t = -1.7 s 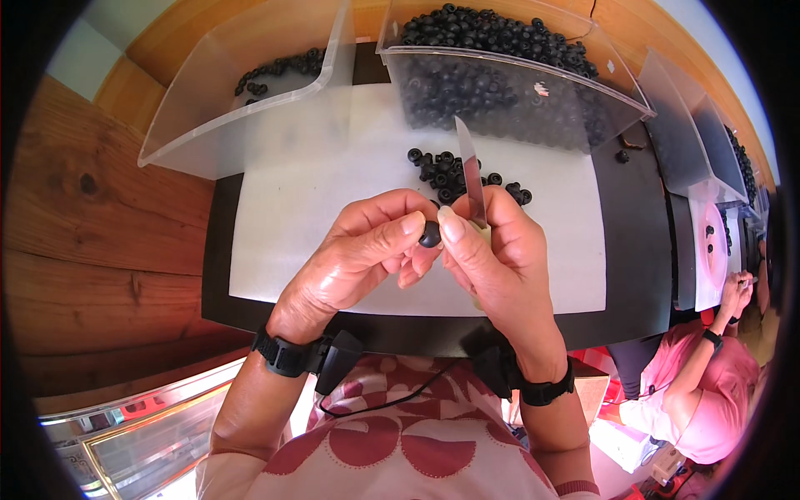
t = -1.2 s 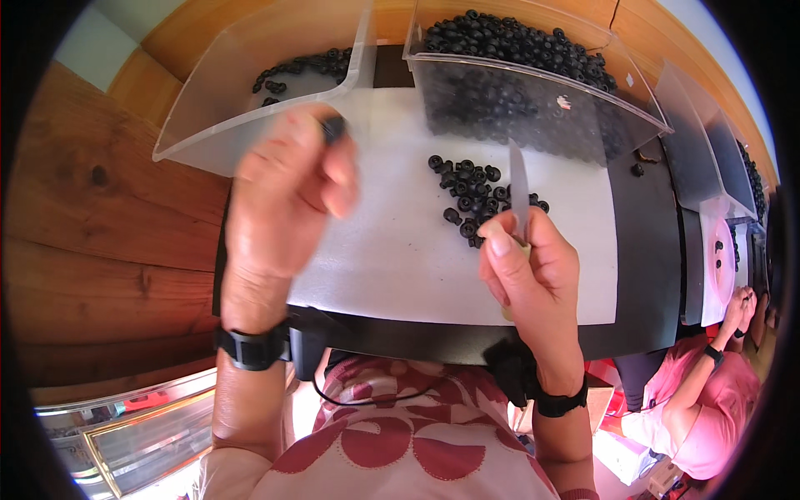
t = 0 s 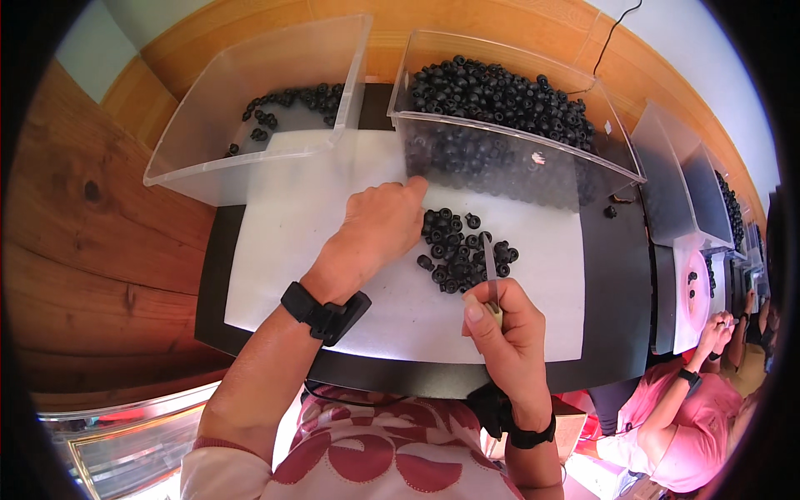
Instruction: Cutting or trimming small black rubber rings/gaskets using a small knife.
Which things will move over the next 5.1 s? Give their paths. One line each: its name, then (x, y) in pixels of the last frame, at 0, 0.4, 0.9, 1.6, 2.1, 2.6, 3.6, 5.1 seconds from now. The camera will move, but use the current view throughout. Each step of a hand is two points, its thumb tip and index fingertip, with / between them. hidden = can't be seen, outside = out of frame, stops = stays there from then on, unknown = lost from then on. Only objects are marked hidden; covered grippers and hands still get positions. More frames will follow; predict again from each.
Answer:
small knife with pale handle: (492, 290) (485, 279) (454, 277) (454, 286) (458, 277) (450, 269) (423, 310) (433, 277)
black rubber ring: hidden (408, 245) (403, 284) (405, 321) (407, 310) (405, 297) (398, 285) (400, 299)
left hand: (413, 209)/(409, 203) (410, 255)/(408, 248) (391, 261)/(415, 267) (398, 291)/(420, 313) (397, 280)/(428, 297) (398, 261)/(416, 301) (379, 258)/(401, 285) (390, 271)/(414, 288)
right hand: (468, 307)/(469, 306) (460, 298)/(465, 295) (427, 296)/(437, 281) (421, 308)/(427, 307) (426, 298)/(428, 298) (420, 287)/(425, 288) (426, 332)/(437, 316) (406, 291)/(424, 282)

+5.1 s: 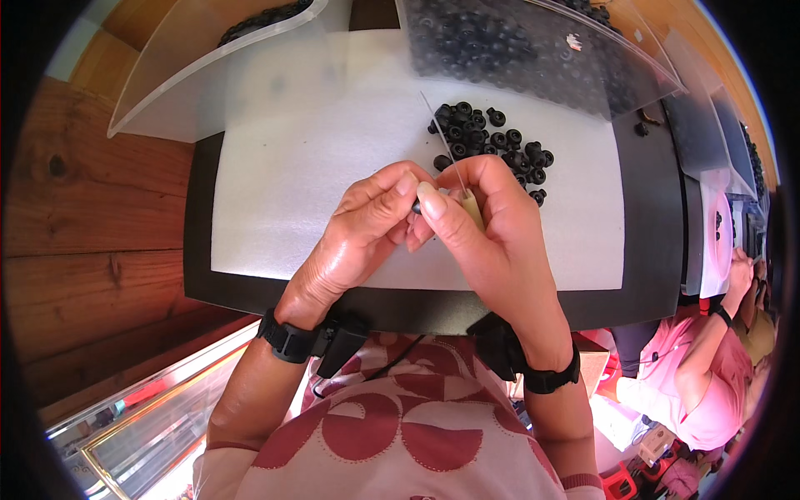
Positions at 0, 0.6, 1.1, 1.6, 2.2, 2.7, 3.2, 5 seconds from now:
small knife with pale handle: (459, 177) (498, 160) (556, 212) (562, 217) (497, 191) (486, 184) (496, 201) (444, 217)
black rubber ring: (418, 205) (415, 188) hidden hidden hidden hidden hidden hidden
black rubber ring: (442, 164) (442, 164) (442, 164) (445, 168) (475, 195) (463, 194) (449, 204) (408, 186)
left hand: (400, 172)/(434, 197) (384, 148)/(419, 188) outside/(201, 3) (439, 178)/(432, 159) (468, 171)/(457, 223) (440, 154)/(449, 217) (428, 169)/(454, 212) (388, 161)/(415, 187)
right hand: (424, 196)/(446, 187) (470, 181)/(472, 191) (524, 233)/(518, 229) (532, 237)/(527, 233) (467, 229)/(468, 176) (460, 216)/(464, 189) (454, 226)/(453, 192) (451, 236)/(463, 224)

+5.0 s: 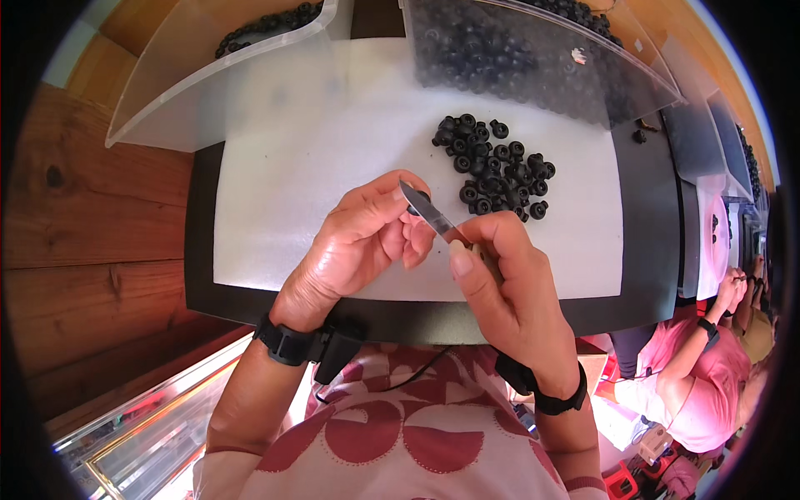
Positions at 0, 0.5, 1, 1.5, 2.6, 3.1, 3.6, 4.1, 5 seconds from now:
small knife with pale handle: (451, 232) (453, 241) (456, 245) (454, 242) (452, 247) (460, 209) (476, 195) (531, 209) (562, 219)
black rubber ring: (418, 203) (422, 202) (423, 204) (421, 204) (416, 206) (424, 224) (425, 244) (189, 20) hidden
left hand: (396, 177)/(422, 202) (398, 179)/(420, 203) (398, 186)/(421, 204) (396, 191)/(421, 201) (391, 189)/(420, 201) (405, 198)/(428, 213) (405, 209)/(438, 230) (172, 28)/(196, 30) (436, 148)/(419, 142)
right hand: (458, 251)/(470, 239) (459, 266)/(474, 252) (461, 267)/(477, 253) (460, 265)/(473, 252) (459, 272)/(471, 257) (439, 233)/(454, 218) (440, 215)/(445, 230) (495, 226)/(494, 238) (533, 236)/(530, 238)

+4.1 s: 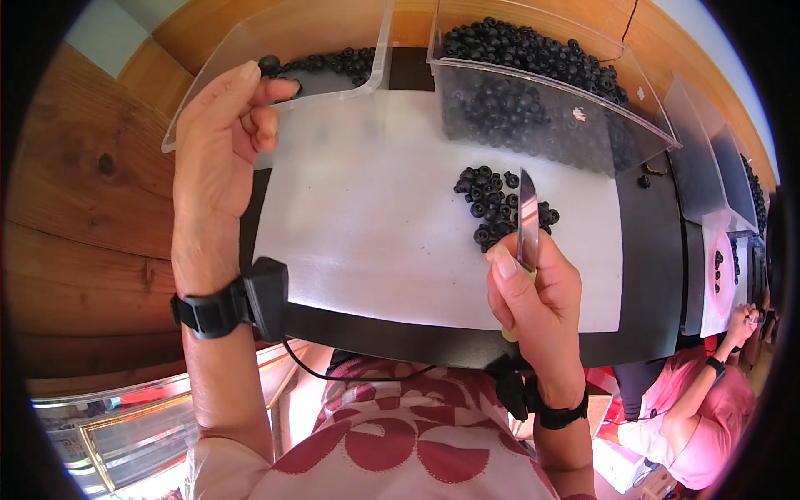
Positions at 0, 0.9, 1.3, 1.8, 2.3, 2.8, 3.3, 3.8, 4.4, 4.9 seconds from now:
small knife with pale handle: (528, 245) (558, 255) (508, 243) (509, 243) (502, 229) (468, 270) (468, 268) (467, 266) (489, 238) (486, 236)
black rubber ring: (461, 186) (461, 185) (483, 252) (467, 254) (459, 258) (454, 242) (452, 245) (456, 246) (451, 248) (452, 258)
left hand: (248, 65)/(266, 69) (457, 193)/(443, 187) (483, 264)/(478, 251) (457, 237)/(477, 246) (450, 240)/(468, 251) (437, 229)/(458, 229) (435, 233)/(455, 232) (439, 239)/(454, 238) (439, 231)/(447, 236) (441, 244)/(447, 247)
right hand: (497, 257)/(498, 269) (531, 269)/(530, 272) (489, 262)/(489, 239) (482, 264)/(487, 249) (476, 248)/(474, 246) (469, 290)/(485, 274) (469, 287)/(485, 274) (470, 283)/(482, 273) (470, 257)/(483, 250) (462, 245)/(471, 257)

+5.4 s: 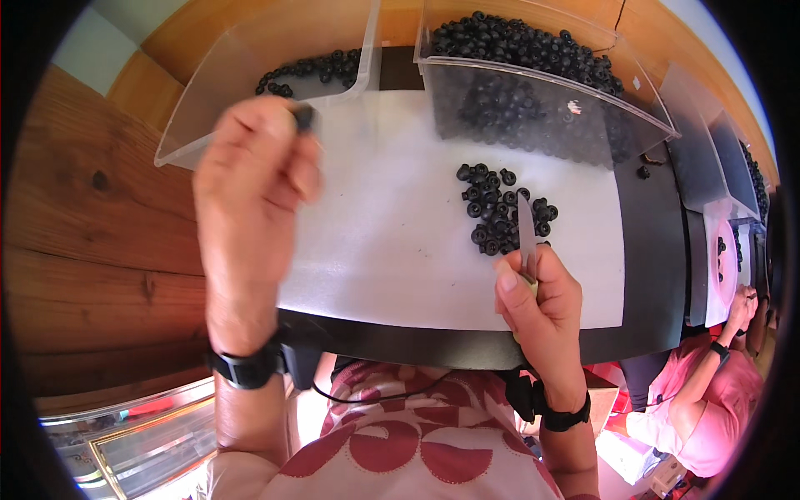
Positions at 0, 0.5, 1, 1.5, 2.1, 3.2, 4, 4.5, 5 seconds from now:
small knife with pale handle: (529, 257) (539, 269) (549, 267) (502, 254) (494, 247) (479, 231) (461, 270) stops
black rubber ring: (464, 172) (464, 172) (463, 181) (471, 249) (459, 255) (449, 250) stops
left hand: (269, 112)/(288, 111) (431, 183)/(442, 172) (458, 193)/(463, 172) (469, 255)/(480, 241) (444, 242)/(469, 236) (436, 236)/(456, 238) (420, 229)/(447, 235) (427, 238)/(447, 236) (427, 238)/(445, 236)
right hand: (502, 273)/(503, 277) (513, 287)/(516, 287) (526, 283)/(526, 282) (487, 281)/(480, 234) (471, 265)/(467, 243) (453, 247)/(466, 231) (462, 289)/(475, 273) stops

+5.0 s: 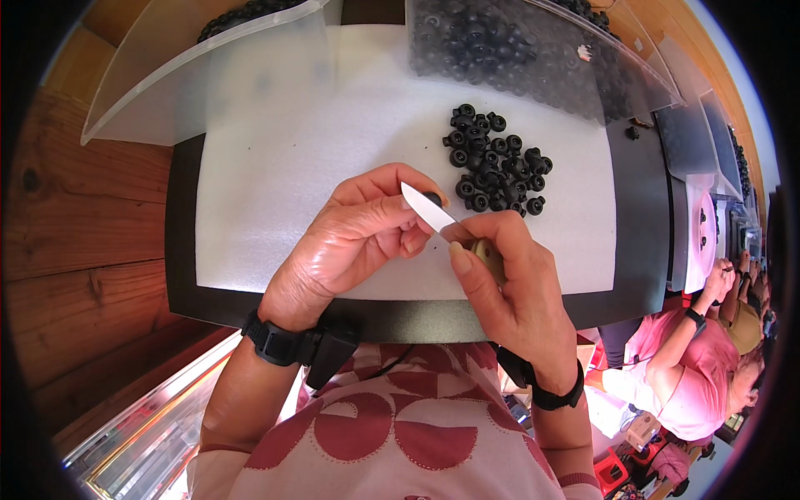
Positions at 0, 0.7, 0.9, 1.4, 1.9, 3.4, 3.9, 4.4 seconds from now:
small knife with pale handle: (454, 231) (469, 193) (486, 192) (466, 181) (517, 192) (529, 208) (501, 186) (463, 179)
black rubber ring: (431, 201) (426, 193) (425, 195) (426, 208) (361, 158) hidden hidden hidden
black rubber ring: hidden hidden hidden hidden hidden hidden (436, 170) (423, 197)
left hand: (408, 194)/(428, 191) (408, 188)/(423, 180) (405, 187)/(420, 182) (407, 193)/(414, 194) (324, 148)/(347, 136) (455, 151)/(445, 133) (428, 148)/(444, 164) (409, 165)/(425, 184)
right hand: (458, 255)/(471, 238) (466, 219)/(477, 211) (469, 216)/(479, 203) (433, 196)/(447, 206) (483, 204)/(488, 215) (501, 224)/(503, 225) (477, 213)/(484, 201) (438, 204)/(450, 195)

